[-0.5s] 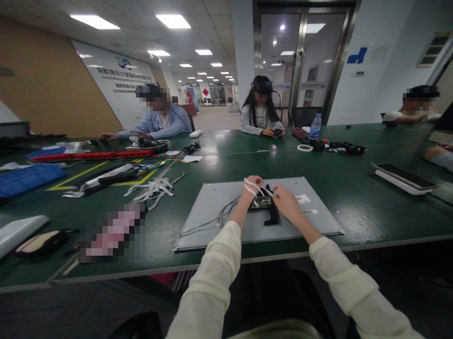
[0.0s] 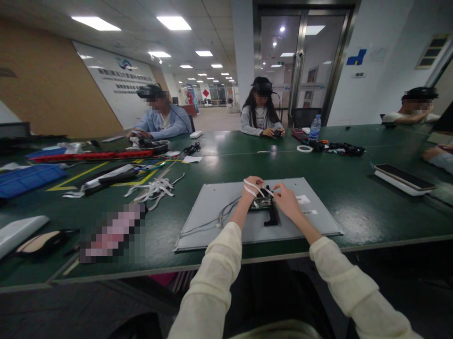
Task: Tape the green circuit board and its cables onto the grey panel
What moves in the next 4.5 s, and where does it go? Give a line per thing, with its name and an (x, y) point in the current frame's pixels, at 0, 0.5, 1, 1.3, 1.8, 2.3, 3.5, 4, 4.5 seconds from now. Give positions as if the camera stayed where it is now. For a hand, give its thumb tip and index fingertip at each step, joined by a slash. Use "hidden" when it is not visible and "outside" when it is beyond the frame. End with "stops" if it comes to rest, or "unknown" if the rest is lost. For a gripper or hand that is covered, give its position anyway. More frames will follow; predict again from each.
white tape strip: (253, 185) (254, 185) (255, 185) (256, 185) (256, 186) (251, 185) (248, 190) (255, 201) (267, 203)
white tape strip: (250, 190) (251, 191) (252, 191) (253, 190) (253, 191) (247, 189) (244, 198) (250, 209) (233, 233)
left hand: (260, 186)/(264, 184) (262, 186)/(264, 184) (261, 188)/(264, 182) (261, 188)/(263, 184) (260, 187)/(259, 179) (260, 187)/(261, 185) (259, 183)/(261, 183) (262, 181)/(263, 180) (255, 190)/(263, 210)
right hand: (277, 194)/(275, 191) (275, 195)/(273, 191) (276, 199)/(274, 190) (276, 201)/(276, 192) (279, 202)/(276, 194) (280, 203)/(274, 199) (279, 196)/(275, 195) (267, 204)/(268, 210) (282, 201)/(286, 214)

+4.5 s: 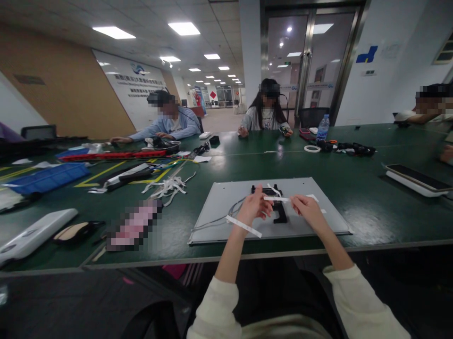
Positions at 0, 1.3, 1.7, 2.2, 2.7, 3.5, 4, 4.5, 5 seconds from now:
white tape strip: (277, 199) (283, 211) (282, 212) (278, 216) (282, 216) stops
white tape strip: (244, 226) (265, 237) (266, 235) (254, 244) (247, 243) (245, 243) (249, 245) (269, 205) (236, 202)
left hand: (265, 186)/(272, 205) (275, 212)/(274, 216) (274, 214)/(271, 216) (266, 214)/(264, 220) (263, 208)/(262, 217) (263, 208)/(262, 218) (263, 209)/(262, 219) (258, 210)/(260, 216) (230, 221)/(234, 208)
right hand: (291, 197)/(295, 209) (290, 210)/(296, 218) (290, 212)/(297, 216) (290, 212)/(293, 213) (263, 244)/(262, 243) (258, 248)/(255, 245) (263, 248)/(261, 247) (285, 213)/(282, 208) (242, 211)/(237, 205)

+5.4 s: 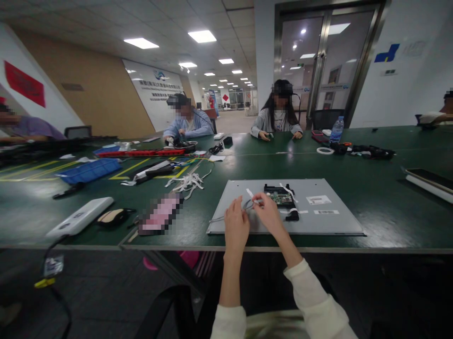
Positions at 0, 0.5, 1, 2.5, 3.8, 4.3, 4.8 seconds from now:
white tape strip: (251, 195) (251, 199) (252, 206) hidden (252, 205) stops
left hand: (242, 212)/(244, 198) (246, 201)/(249, 188) (251, 196)/(251, 200) (248, 209)/(256, 198) (247, 206)/(249, 202) (248, 207)/(251, 203) (243, 202)/(246, 198)
right hand: (257, 205)/(253, 201) (256, 205)/(255, 204) (256, 208)/(254, 205) (255, 211)/(250, 211) (274, 219)/(268, 216) (301, 194)/(298, 189) (289, 238)/(279, 212)

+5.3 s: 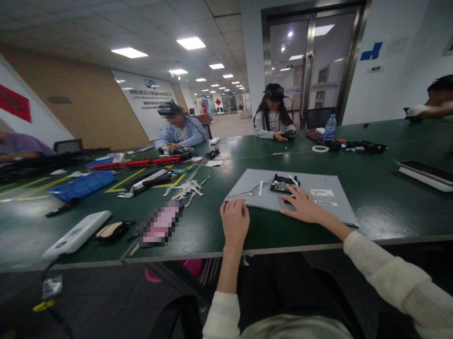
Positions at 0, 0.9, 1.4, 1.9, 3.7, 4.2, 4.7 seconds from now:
grey metal panel: (290, 195) (346, 183) (354, 184) stops
green circuit board in black frame with cables: (283, 186) (337, 173) (342, 172) (339, 173) stops
white tape strip: (260, 187) (315, 166) (320, 166) stops
left hand: (243, 206)/(247, 202) (244, 209)/(249, 208) (244, 210)/(248, 210) (244, 210)/(248, 210) (248, 212)/(253, 212) (250, 212)/(255, 212) (251, 213)/(257, 213)
right hand: (282, 212)/(280, 197) (311, 178)/(323, 177) (322, 173)/(333, 172) (354, 160)/(350, 167) (342, 167)/(344, 165) unknown

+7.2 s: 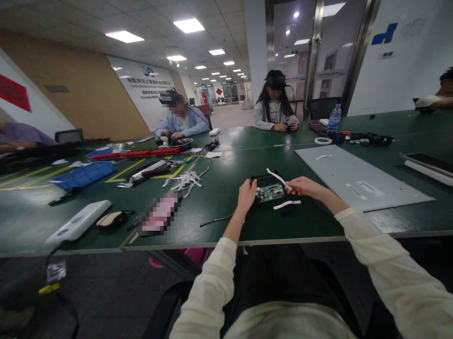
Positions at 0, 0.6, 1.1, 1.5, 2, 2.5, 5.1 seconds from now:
grey metal panel: (356, 176) (356, 176) (356, 176) (351, 175) (325, 179) (300, 187) (278, 198)
white tape strip: (277, 177) (278, 179) (278, 179) (278, 179) (278, 177) (280, 173) (288, 188)
white tape strip: (323, 156) (323, 156) (324, 156) (319, 157) (293, 163) hidden hidden
left hand: (256, 180)/(256, 187) (255, 180)/(255, 188) (256, 181)/(256, 188) (256, 180)/(256, 187) (256, 178)/(257, 184) (253, 174)/(256, 178) (260, 184)/(261, 186)
right hand: (286, 185)/(286, 190) (303, 171)/(301, 173) (321, 174)/(329, 173) (315, 178)/(322, 174) (302, 189)/(303, 179) (293, 203)/(286, 191) unknown

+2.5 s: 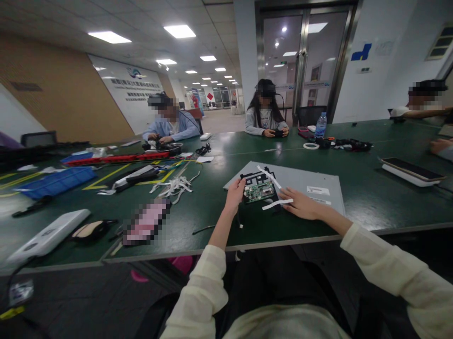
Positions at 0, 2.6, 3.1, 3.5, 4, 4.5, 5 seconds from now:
grey metal panel: (290, 191) (270, 202) stops
green circuit board in black frame with cables: (258, 189) (268, 200) (273, 200) stops
white tape strip: (272, 178) (279, 193) stops
white tape strip: (277, 202) (282, 212) stops
left hand: (245, 180)/(248, 183) (253, 190)/(253, 192) (268, 188)/(270, 185) (269, 191)/(270, 186) (267, 190)/(267, 187) stops

